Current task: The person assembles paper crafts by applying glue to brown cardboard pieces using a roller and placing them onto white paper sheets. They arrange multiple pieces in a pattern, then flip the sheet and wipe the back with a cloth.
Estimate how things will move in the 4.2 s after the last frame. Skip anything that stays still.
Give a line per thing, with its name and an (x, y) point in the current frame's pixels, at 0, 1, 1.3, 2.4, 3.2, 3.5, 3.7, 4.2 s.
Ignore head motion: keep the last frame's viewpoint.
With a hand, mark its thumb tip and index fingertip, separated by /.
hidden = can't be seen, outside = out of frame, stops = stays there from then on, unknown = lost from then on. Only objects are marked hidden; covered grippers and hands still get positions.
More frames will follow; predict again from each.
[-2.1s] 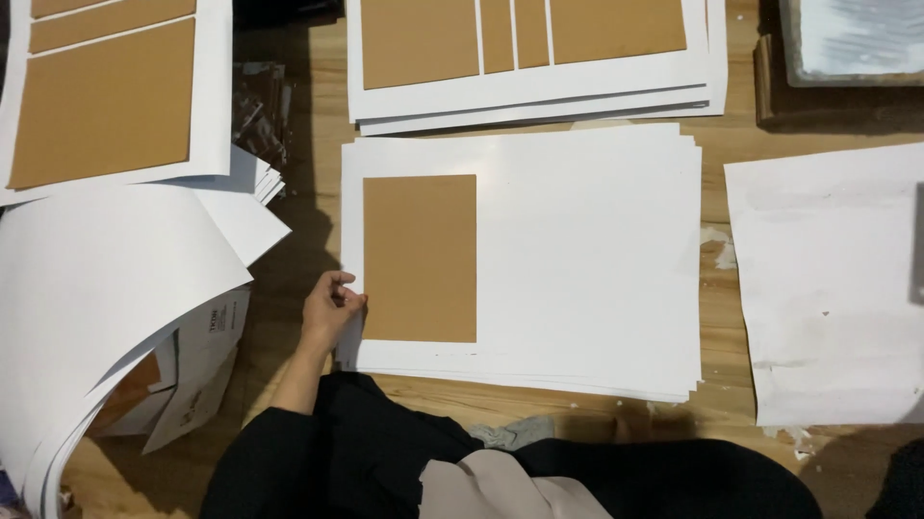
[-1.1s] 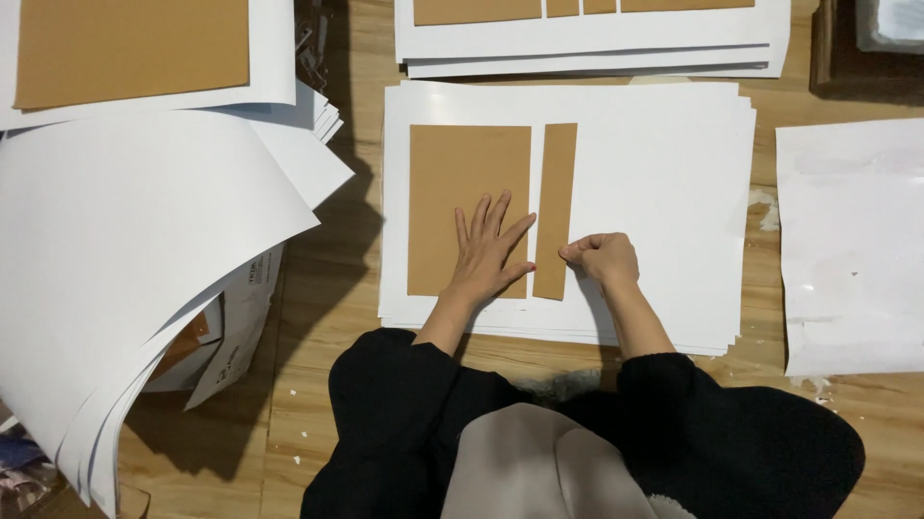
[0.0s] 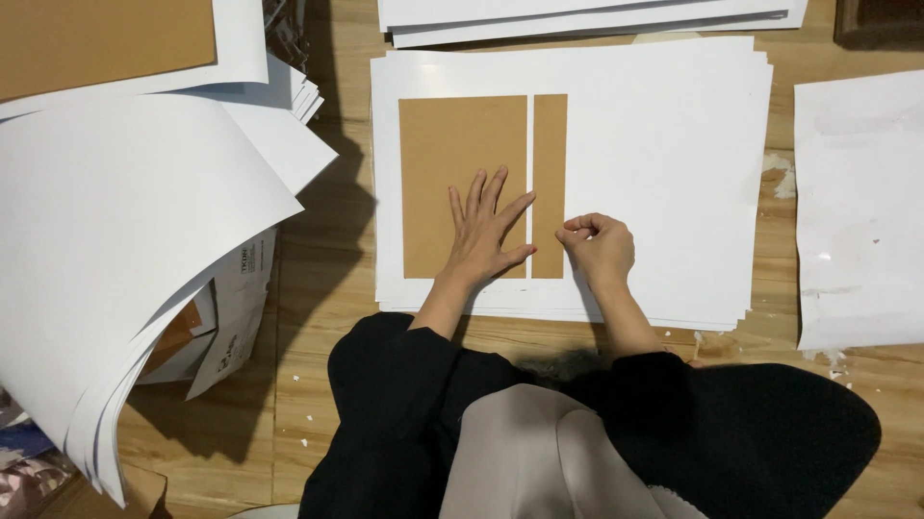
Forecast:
left hand: (536, 249)/(532, 197) (537, 251)/(531, 200) (504, 234)/(493, 181) (407, 275)/(402, 247) stops
right hand: (561, 238)/(572, 231) (561, 240)/(569, 233) (563, 239)/(568, 232) (527, 279)/(525, 276) stops

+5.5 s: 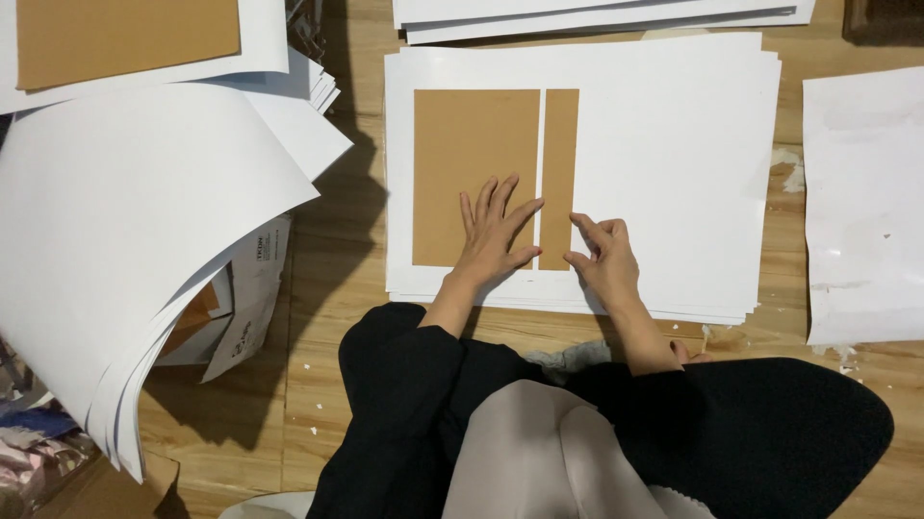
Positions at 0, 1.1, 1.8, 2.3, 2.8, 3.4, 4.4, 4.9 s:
narrow brown cardboard strip: hidden hidden hidden hidden hidden outside outside (612, 182)
left hand: (543, 250)/(540, 202) (543, 250)/(542, 202) (544, 249)/(542, 201) (545, 249)/(543, 202) (528, 222)/(518, 178) (517, 218)/(494, 179) (522, 231)/(498, 190) (567, 223)/(566, 181)
right hand: (568, 257)/(574, 219) (569, 256)/(574, 219) (570, 256)/(575, 219) (570, 257)/(575, 219) (615, 233)/(631, 201) outside outside (630, 218)/(631, 217)

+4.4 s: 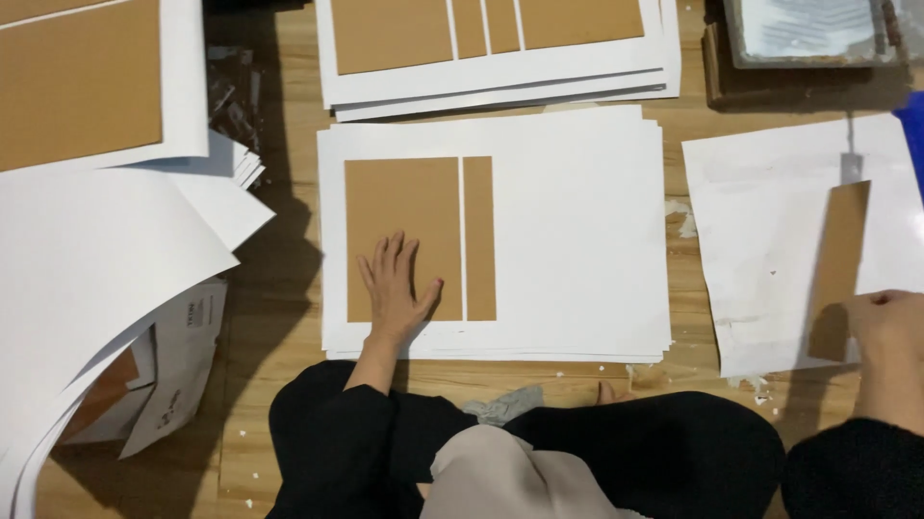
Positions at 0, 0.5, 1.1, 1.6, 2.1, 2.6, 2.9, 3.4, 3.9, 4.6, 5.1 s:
narrow brown cardboard strip: (839, 271) (523, 232) (507, 232) (508, 229) (510, 229) (509, 227) (508, 226) (510, 225) (509, 226) (498, 230) (498, 230)
left hand: (440, 280)/(417, 243) (481, 272)/(479, 234) (497, 282)/(495, 233) (493, 284)/(494, 229) (493, 285)/(496, 229) (495, 283)/(497, 228) (494, 283)/(497, 227) (494, 281)/(497, 226) (494, 280)/(497, 225) (488, 272)/(471, 213) (361, 339)/(349, 347)
right hand: (832, 302)/(846, 305) (542, 265)/(544, 264) (529, 268)/(529, 268) (520, 276)/(529, 260) (520, 277)/(526, 261) (520, 275)/(526, 262) (520, 275)/(526, 262) (520, 272)/(527, 261) (519, 271)/(526, 262) (531, 267)/(536, 256) (504, 369)/(508, 363)

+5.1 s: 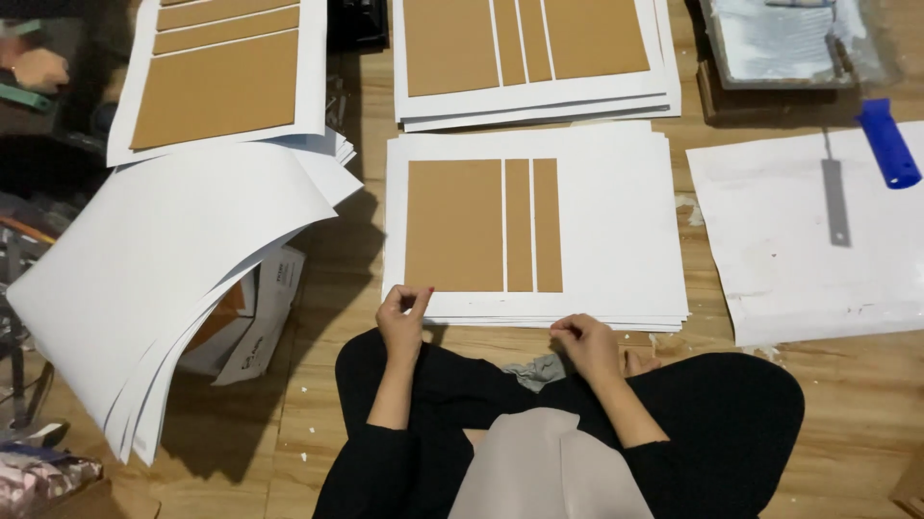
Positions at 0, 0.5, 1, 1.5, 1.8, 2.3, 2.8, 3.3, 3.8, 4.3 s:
large brown cardboard rectangle: hidden hidden hidden outside outside outside outside (843, 244) (844, 240) (835, 246)
glue-stained white backing sheet: (830, 231) (830, 231) (830, 231) (830, 231) (830, 231) (830, 231) (830, 231) (830, 231) (830, 231) (921, 246)
left hand: (434, 288)/(423, 295) (456, 310)/(457, 309) (459, 317)/(459, 312) (464, 319)/(464, 313) (461, 298)/(458, 295) (483, 298)/(481, 294) (655, 322)/(659, 320) (829, 353)/(817, 352) (782, 342)/(794, 330) (744, 297)/(737, 294)
right hand: (554, 334)/(558, 328) (545, 362)/(547, 360) (549, 371)/(546, 366) (579, 357)/(576, 346) outside outside outside (900, 259)/(900, 255) (883, 265)/(893, 259) (875, 268)/(883, 261)

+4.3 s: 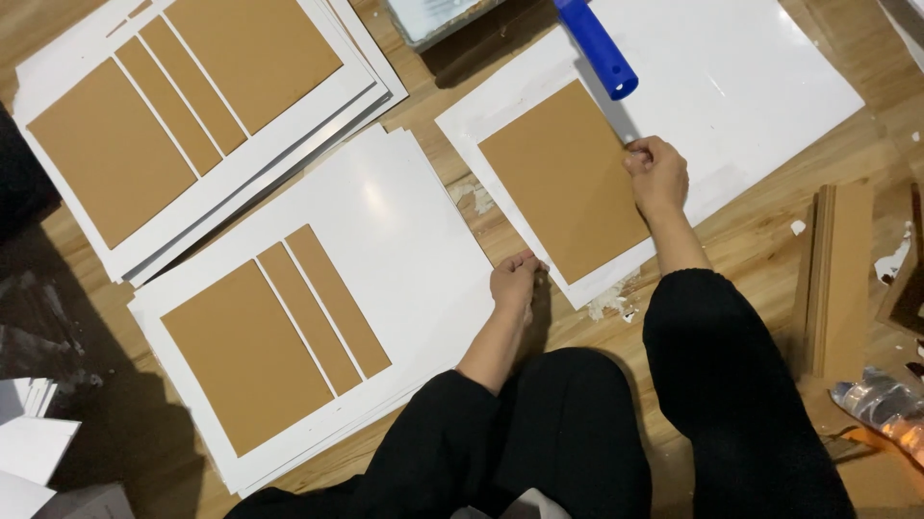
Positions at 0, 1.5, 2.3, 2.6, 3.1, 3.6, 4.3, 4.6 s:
glue roller with blue handle: (567, 4) outside (762, 260) (700, 272) (726, 303) (613, 187) (569, 192) (640, 292)
glue-stained white backing sheet: (650, 123) (624, 134) stops
left hand: (535, 262)/(534, 258) (529, 305)/(517, 276) (523, 305)/(522, 293) (521, 308)/(522, 289) (520, 309)/(525, 290) (526, 309)/(521, 288) (524, 309)/(519, 295) (514, 319)/(512, 299)
right hand: (629, 164)/(631, 153) (583, 60)/outside (902, 451)/(874, 357) (806, 423)/(780, 352) (846, 471)/(802, 396) (695, 317)/(661, 258) (644, 317)/(604, 261) (768, 457)/(694, 373)

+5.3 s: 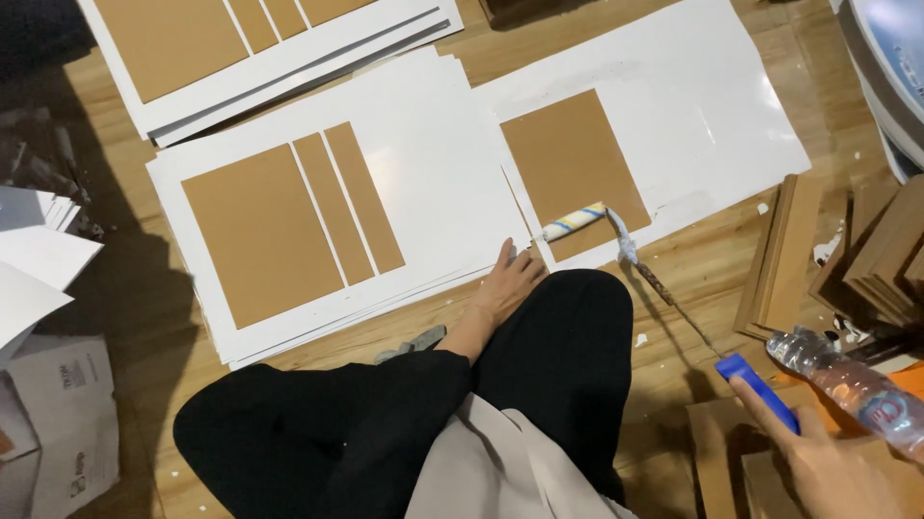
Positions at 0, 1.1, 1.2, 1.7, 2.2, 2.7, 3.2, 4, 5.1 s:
glue roller with blue handle: (679, 310) (673, 307) (664, 299) (624, 183) (690, 209) (722, 287) (731, 313) (697, 229) outside
left hand: (532, 287)/(540, 275) (540, 278)/(550, 263) (541, 280)/(550, 264) (540, 281)/(550, 268) (548, 279)/(548, 270) (549, 278)/(551, 267) (547, 280)/(546, 270) (550, 280)/(546, 270) (544, 226)/(544, 219)
right hand: (809, 444)/(741, 378) (746, 468)/(733, 384) (745, 459)/(723, 369) (694, 291)/(686, 239) (764, 314)/(746, 259) (818, 416)/(791, 349) (846, 450)/(807, 387) (795, 353)/(750, 284) (670, 16)/outside

